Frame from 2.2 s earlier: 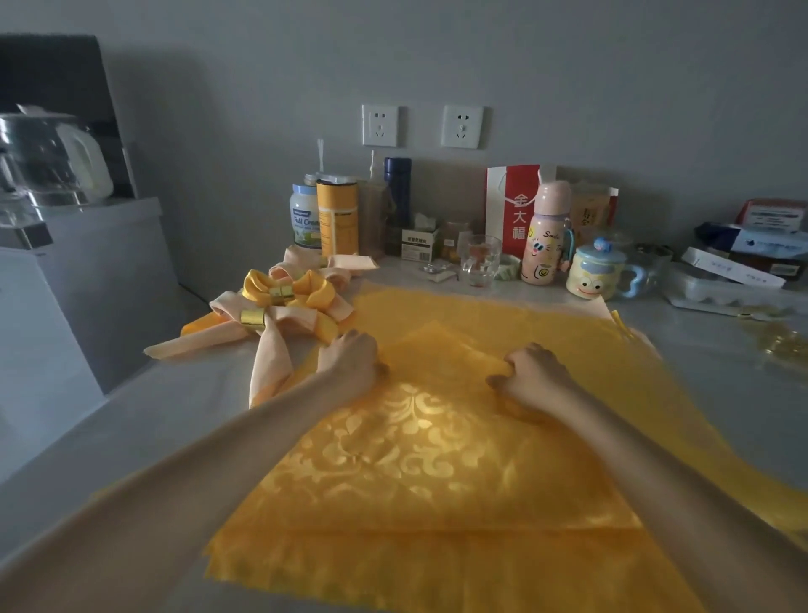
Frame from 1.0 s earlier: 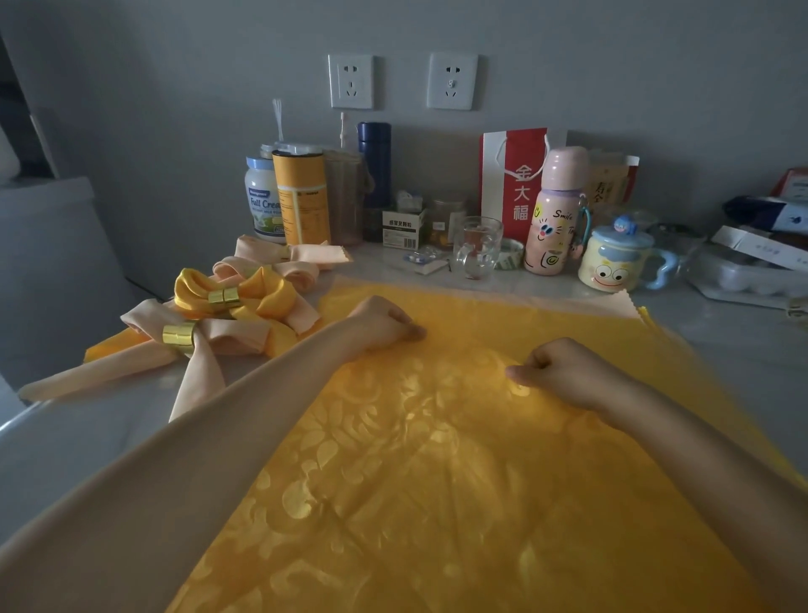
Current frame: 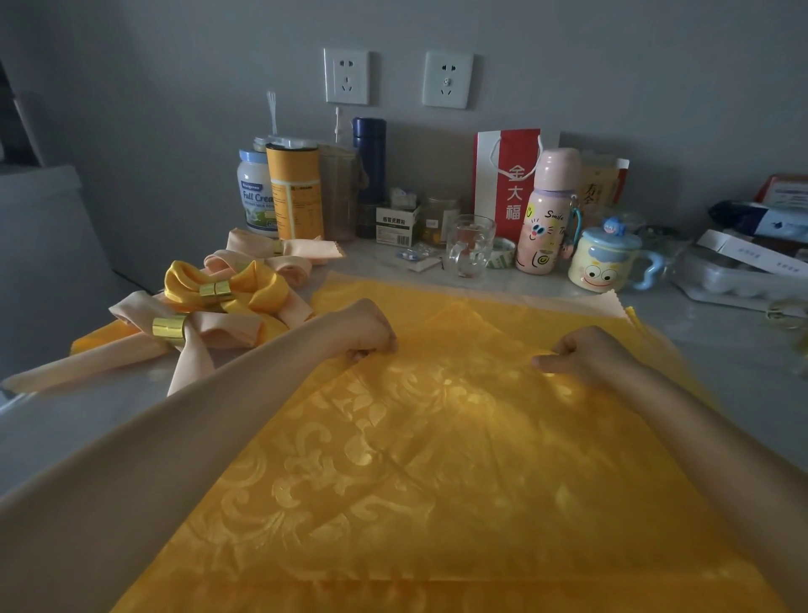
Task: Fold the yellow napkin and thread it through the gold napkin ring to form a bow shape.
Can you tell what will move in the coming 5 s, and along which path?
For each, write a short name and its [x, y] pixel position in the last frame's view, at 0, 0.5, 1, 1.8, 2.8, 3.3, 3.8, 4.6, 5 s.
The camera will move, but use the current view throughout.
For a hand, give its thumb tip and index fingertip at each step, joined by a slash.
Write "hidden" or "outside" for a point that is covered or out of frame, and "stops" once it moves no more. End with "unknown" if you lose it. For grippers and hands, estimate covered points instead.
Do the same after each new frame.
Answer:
yellow satin napkin: [454, 461] [449, 457] [436, 455] [417, 475] [415, 463] [466, 451] [485, 457] [450, 481] [452, 468]
left hand: [393, 346]/[394, 347] [327, 397]/[317, 398] [287, 405]/[261, 410] [139, 593]/[178, 469] [350, 504]/[346, 445] [471, 493]/[452, 437] [523, 534]/[461, 436] outside/[181, 480] [367, 395]/[355, 365]
right hand: [528, 362]/[560, 368] [407, 489]/[399, 414] [380, 523]/[383, 419] [351, 520]/[381, 413] [398, 439]/[393, 386] [509, 480]/[506, 425] [738, 525]/[738, 461] [499, 508]/[489, 437] [526, 409]/[526, 387]

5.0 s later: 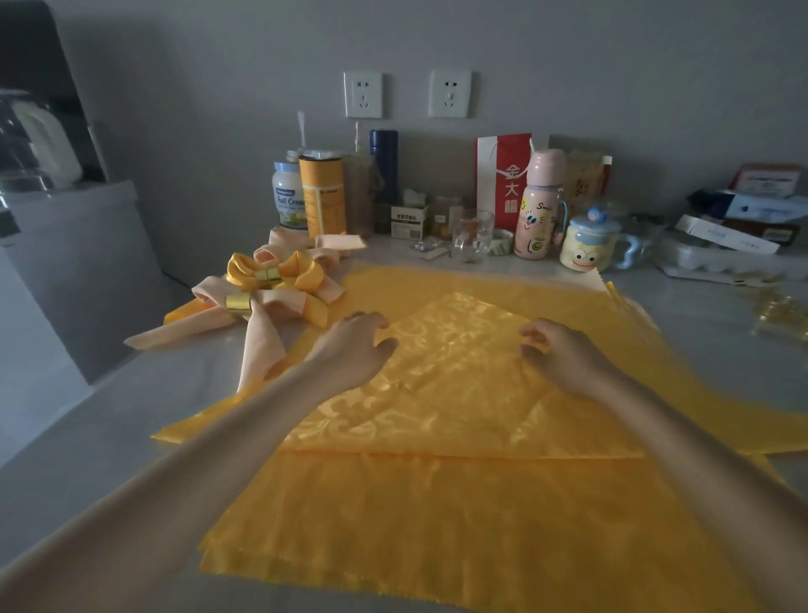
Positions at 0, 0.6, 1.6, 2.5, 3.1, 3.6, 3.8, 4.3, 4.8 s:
yellow satin napkin: [461, 389] [468, 398] [472, 400] [471, 414] [461, 424] [464, 418] stops
left hand: [398, 333]/[387, 317] [433, 318]/[419, 310] [434, 290]/[440, 288] [449, 303]/[450, 308] [460, 314]/[446, 307] [458, 313]/[443, 298] [453, 305]/[452, 295] [454, 301]/[461, 292] [463, 320]/[459, 317]
right hand: [516, 346]/[517, 333] [503, 320]/[520, 306] [505, 300]/[498, 300] [509, 310]/[491, 311] [459, 320]/[464, 302] [478, 319]/[477, 304] [482, 316]/[482, 308] [484, 314]/[483, 310] [483, 327]/[471, 325]

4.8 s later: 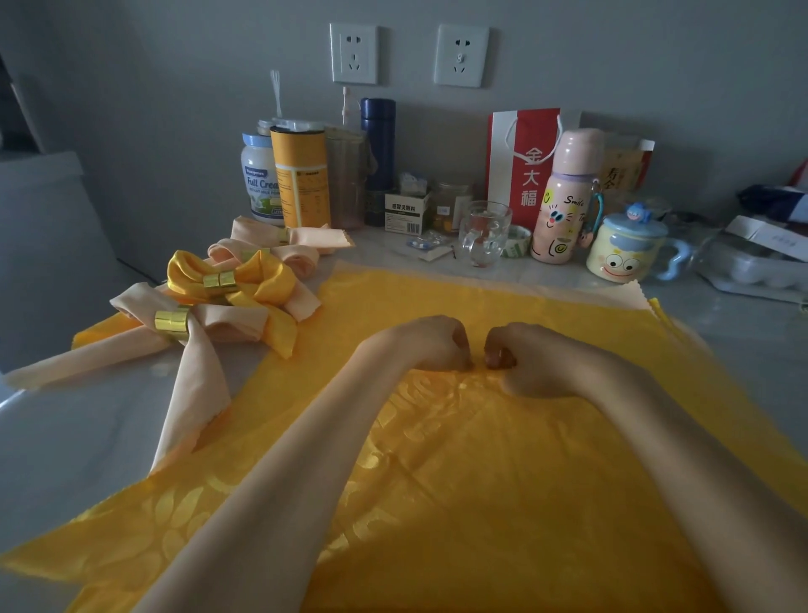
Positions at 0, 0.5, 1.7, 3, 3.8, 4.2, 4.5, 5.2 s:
yellow satin napkin: [473, 493] [466, 492] [478, 490] [495, 483] [498, 491] [494, 488] [497, 489] [506, 483]
left hand: [473, 360]/[467, 352] [479, 365]/[465, 332] [468, 346]/[471, 340] [479, 371]/[465, 346] [488, 397]/[484, 389] [486, 390]/[481, 386] [484, 402]/[469, 369] [489, 389]/[481, 370]
right hand: [501, 371]/[485, 367] [479, 347]/[470, 334] [505, 352]/[501, 351] [522, 380]/[518, 356] [551, 396]/[532, 386] [513, 382]/[504, 355] [518, 389]/[508, 363] [535, 395]/[528, 387]

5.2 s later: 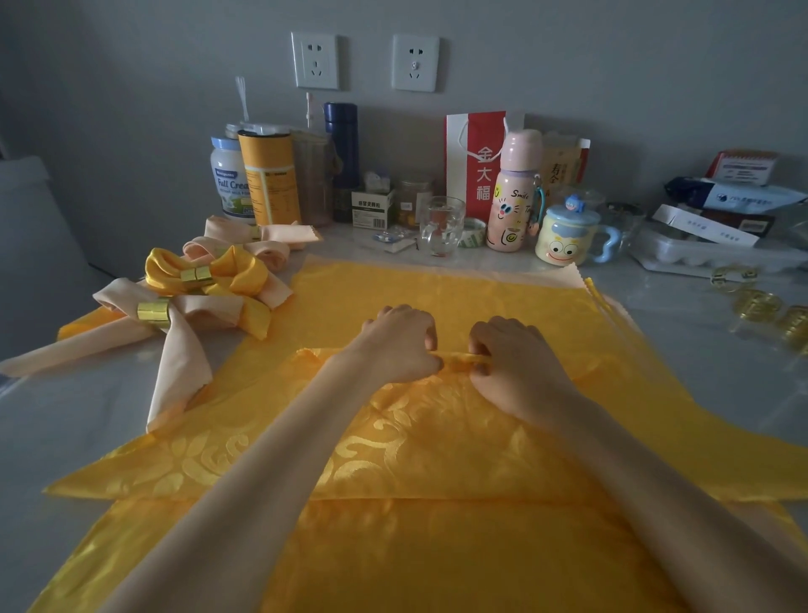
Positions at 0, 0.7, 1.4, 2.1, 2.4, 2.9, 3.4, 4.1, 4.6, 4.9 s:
yellow satin napkin: [454, 432] [444, 440] [470, 423] [470, 430] [472, 442] [451, 444] [462, 434] [474, 438] [475, 449] [460, 448]
left hand: [438, 356]/[433, 341] [441, 383]/[428, 380] [430, 368]/[417, 345] [416, 372]/[419, 346] [424, 377]/[420, 380] [419, 391]/[408, 352] [406, 399]/[405, 366] [411, 375]/[419, 368] [428, 420]/[422, 419] [423, 421]/[423, 420]
right hand: [477, 359]/[471, 353] [442, 366]/[437, 342] [517, 371]/[519, 355] [532, 388]/[524, 376] [544, 405]/[525, 392] [446, 394]/[442, 364] [530, 386]/[529, 372] [542, 400]/[542, 394] [561, 447]/[544, 438] [467, 391]/[459, 378]

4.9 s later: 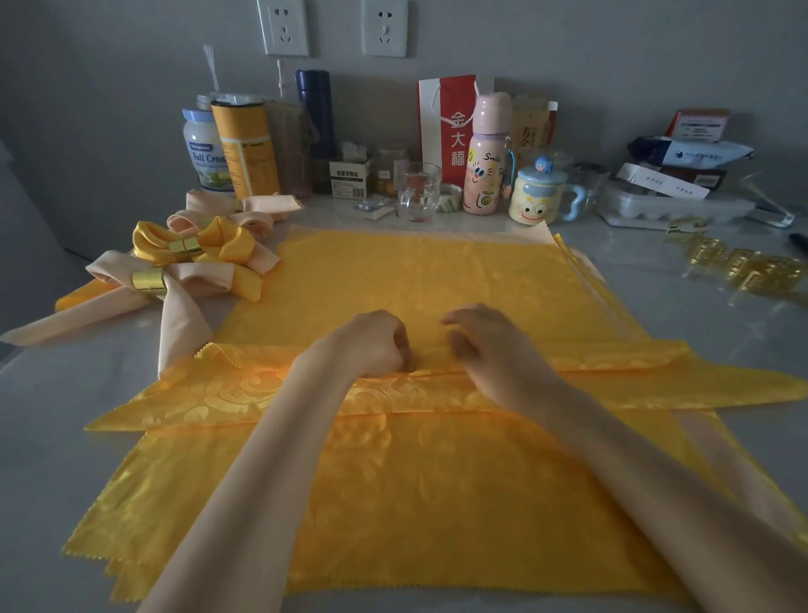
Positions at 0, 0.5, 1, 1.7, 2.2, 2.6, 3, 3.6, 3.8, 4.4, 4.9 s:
yellow satin napkin: [444, 382] [437, 383] [449, 381] [464, 380] [463, 395] [457, 406] [449, 412] [410, 415] [408, 413] [463, 407] [464, 405]
left hand: [410, 361]/[410, 360] [419, 364]/[400, 345] [414, 358]/[404, 341] [426, 355]/[427, 345] [437, 363]/[421, 363] [435, 387]/[412, 398] [442, 400]/[424, 355] [290, 436]/[276, 376] [253, 429]/[233, 367] [454, 411]/[444, 394] [440, 407]/[435, 404]
right hand: [449, 331]/[441, 323] [445, 353]/[450, 316] [496, 343]/[492, 320] [507, 357]/[495, 344] [503, 370]/[528, 387] [479, 369]/[475, 361] [450, 391]/[442, 354] [450, 389]/[434, 353] [448, 387]/[434, 352] [500, 384]/[497, 351] [632, 403]/[639, 397]

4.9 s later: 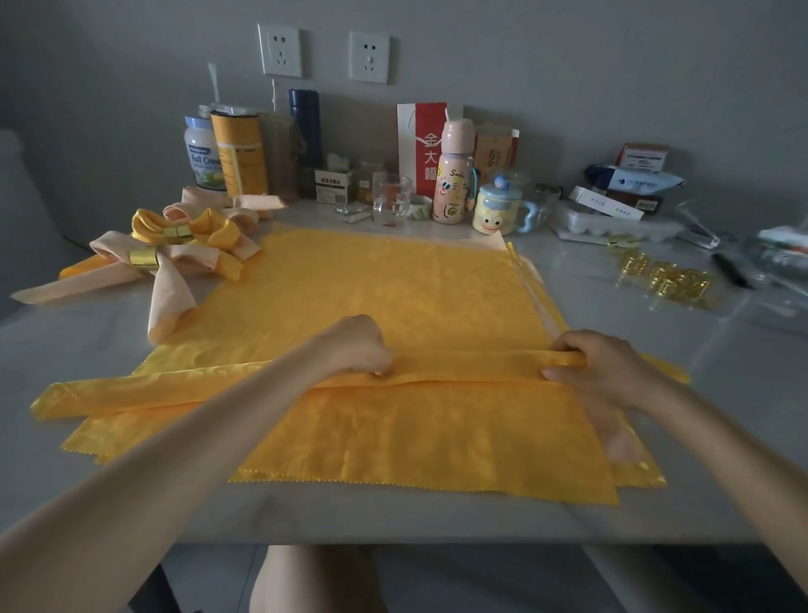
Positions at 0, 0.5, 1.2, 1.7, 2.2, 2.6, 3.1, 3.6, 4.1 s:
yellow satin napkin: [404, 368] [413, 370] [368, 389] [364, 385] [344, 369] [337, 367] [364, 348] [358, 367] [363, 372]
left hand: [382, 367]/[380, 366] [463, 328]/[464, 376] [449, 372]/[442, 359] [356, 367]/[343, 364] [355, 328]/[326, 332] [302, 354]/[295, 354] unknown
right hand: [538, 370]/[545, 367] [520, 364]/[535, 374] [440, 360]/[432, 345] [420, 385]/[408, 380] [391, 357]/[387, 353] [391, 355]/[387, 353] [395, 353]/[382, 361] [384, 340]/[382, 367] [367, 384]/[381, 369]

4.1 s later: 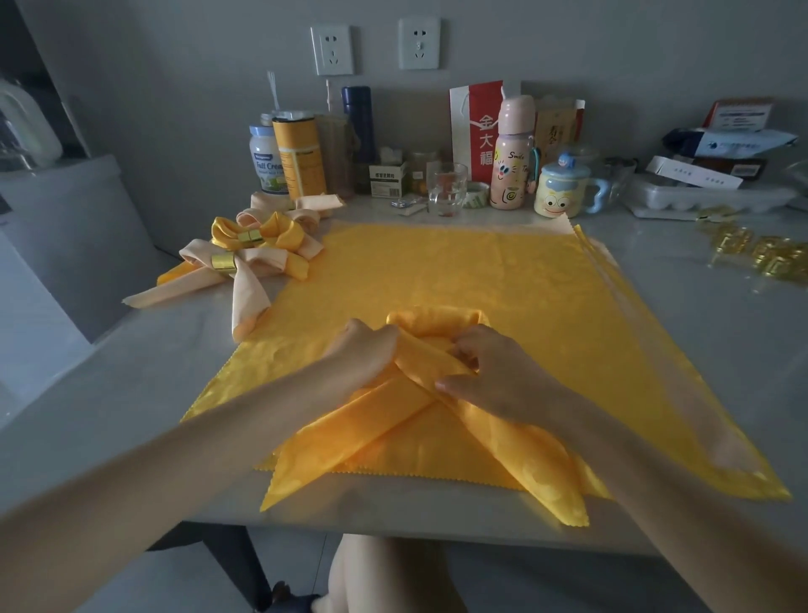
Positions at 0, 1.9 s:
yellow satin napkin: [427, 367] [429, 284]
gold napkin ring: [732, 240] [699, 235]
left hand: [392, 331]/[387, 352] [451, 273]/[432, 275]
right hand: [433, 379]/[445, 363] [702, 241]/[700, 241]

